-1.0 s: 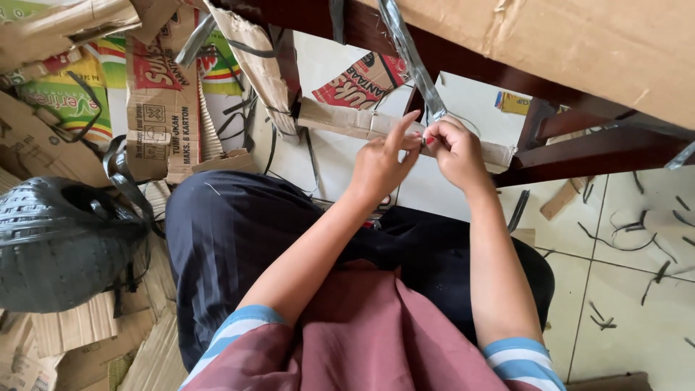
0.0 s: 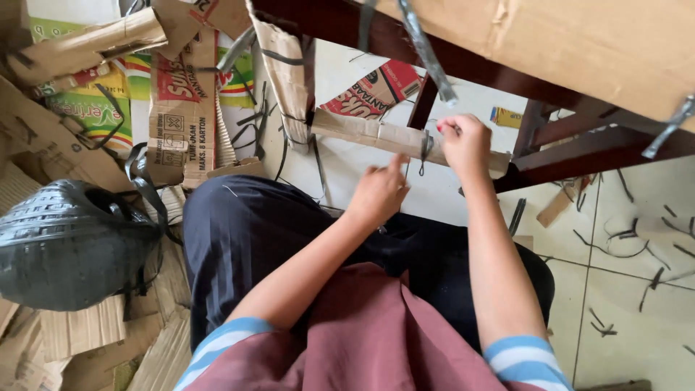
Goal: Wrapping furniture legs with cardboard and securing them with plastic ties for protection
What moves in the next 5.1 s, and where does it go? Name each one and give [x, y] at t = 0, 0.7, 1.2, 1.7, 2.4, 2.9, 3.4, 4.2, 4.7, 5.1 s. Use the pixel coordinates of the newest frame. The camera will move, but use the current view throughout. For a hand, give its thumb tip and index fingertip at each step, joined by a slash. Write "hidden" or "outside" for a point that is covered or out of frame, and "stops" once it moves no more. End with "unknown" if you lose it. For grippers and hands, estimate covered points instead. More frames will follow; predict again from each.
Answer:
dark gray plastic tie strip: [320, 169] [311, 176] [389, 197] [355, 136] [364, 135] [371, 121] [369, 120] [358, 142] [345, 138] [343, 136]
knotted gray plastic tie: [426, 146] [400, 137] stops
left hand: [403, 191]/[406, 162] [382, 237]/[381, 237] [384, 206]/[360, 173] [357, 153]/[364, 142] [362, 171]/[348, 169] [369, 146]/[349, 137] [365, 158]/[339, 142] [361, 159]/[359, 160] [343, 138]/[347, 147] [350, 140]/[349, 128]
right hand: [442, 129]/[439, 127] [325, 196]/[316, 191] [402, 189]/[404, 187] [358, 116]/[365, 109] [359, 130]/[364, 102] [361, 133]/[368, 113] [365, 134]/[373, 112] [359, 132]/[361, 104] [367, 140]/[348, 128] [358, 131]/[350, 137]

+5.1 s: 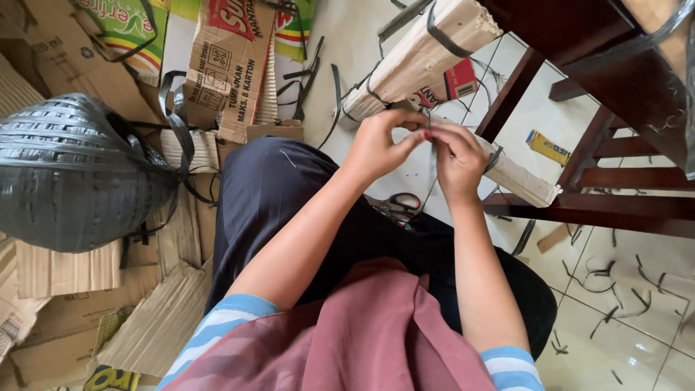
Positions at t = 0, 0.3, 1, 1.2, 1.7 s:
dark gray plastic tie strip: [429, 130] [424, 126] [429, 118] [427, 116] [435, 116]
left hand: [424, 134]/[426, 121] [416, 128]/[417, 118] [421, 134]/[419, 116] [420, 130]/[418, 114] [436, 127]/[435, 111]

